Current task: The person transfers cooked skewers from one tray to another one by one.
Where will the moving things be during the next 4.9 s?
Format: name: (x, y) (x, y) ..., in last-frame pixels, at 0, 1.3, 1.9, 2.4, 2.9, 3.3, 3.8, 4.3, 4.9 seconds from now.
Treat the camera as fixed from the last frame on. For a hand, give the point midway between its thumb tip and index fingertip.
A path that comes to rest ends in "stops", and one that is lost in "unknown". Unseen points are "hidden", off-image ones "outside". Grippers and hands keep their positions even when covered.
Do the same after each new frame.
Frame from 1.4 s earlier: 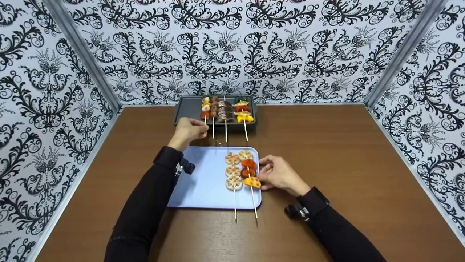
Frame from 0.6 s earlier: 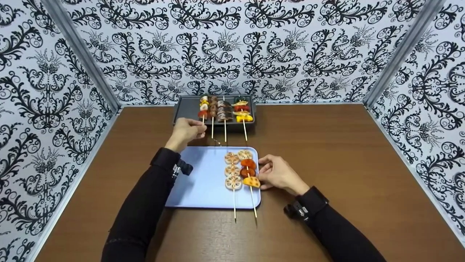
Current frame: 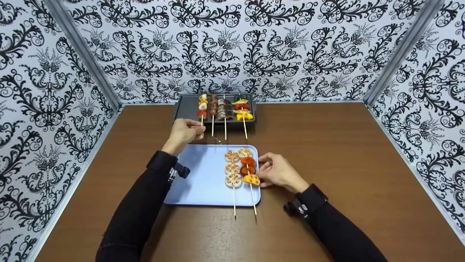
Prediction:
white ball and pepper skewer: (203, 108) (204, 116) (207, 121) (209, 128) (211, 136) (213, 143) (215, 152) (217, 160) (217, 168)
left hand: (205, 129) (204, 142) (206, 150) (208, 159) (209, 169) (211, 176) (214, 185) (215, 193) (217, 201)

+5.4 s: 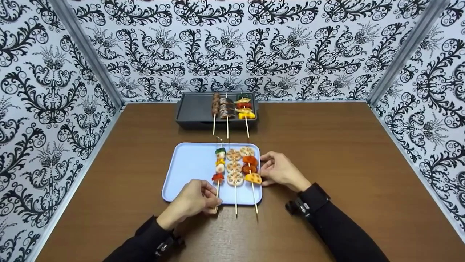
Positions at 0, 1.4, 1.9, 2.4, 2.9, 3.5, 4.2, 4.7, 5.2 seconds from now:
left hand: (220, 201) (220, 202) (218, 196) (212, 176) (209, 155) (206, 141) (213, 135) (214, 131) (218, 131)

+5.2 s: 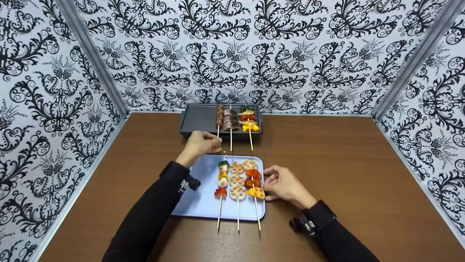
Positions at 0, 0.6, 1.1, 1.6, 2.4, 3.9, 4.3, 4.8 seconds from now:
brown meatball skewer: (219, 119) (220, 119) (220, 118) (219, 117) (216, 119) (213, 121) (212, 124) (213, 129)
left hand: (222, 143) (220, 142) (221, 142) (221, 140) (217, 143) (214, 151) (212, 156) (212, 162)

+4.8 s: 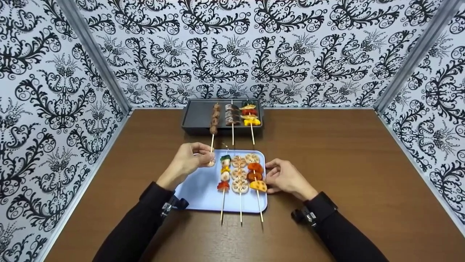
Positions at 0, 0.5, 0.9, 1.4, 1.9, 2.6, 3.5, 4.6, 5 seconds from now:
brown meatball skewer: (214, 124) (212, 129) (212, 135) (213, 141) (212, 146) (209, 153) (212, 164) (214, 170) (214, 171)
left hand: (215, 156) (212, 162) (211, 168) (211, 175) (210, 181) (207, 188) (209, 199) (209, 204) (211, 205)

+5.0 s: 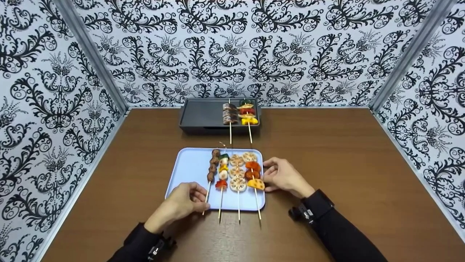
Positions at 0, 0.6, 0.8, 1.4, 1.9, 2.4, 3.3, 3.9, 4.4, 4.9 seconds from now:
left hand: (209, 203) (209, 200) (207, 193) (211, 170) (216, 150) (221, 140) (231, 137) stops

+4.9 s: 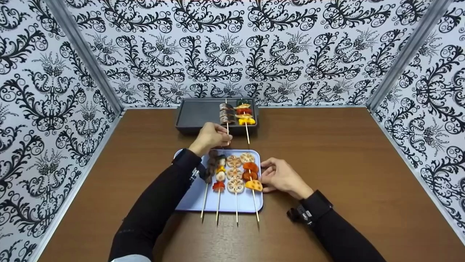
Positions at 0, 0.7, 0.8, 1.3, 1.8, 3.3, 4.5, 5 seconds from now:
gray fish slice skewer: (227, 114) (227, 115) (227, 115) (226, 115) (225, 115) (225, 118) (215, 126) (214, 130)
left hand: (231, 137) (230, 140) (230, 140) (229, 140) (227, 141) (225, 147) (215, 157) (214, 160)

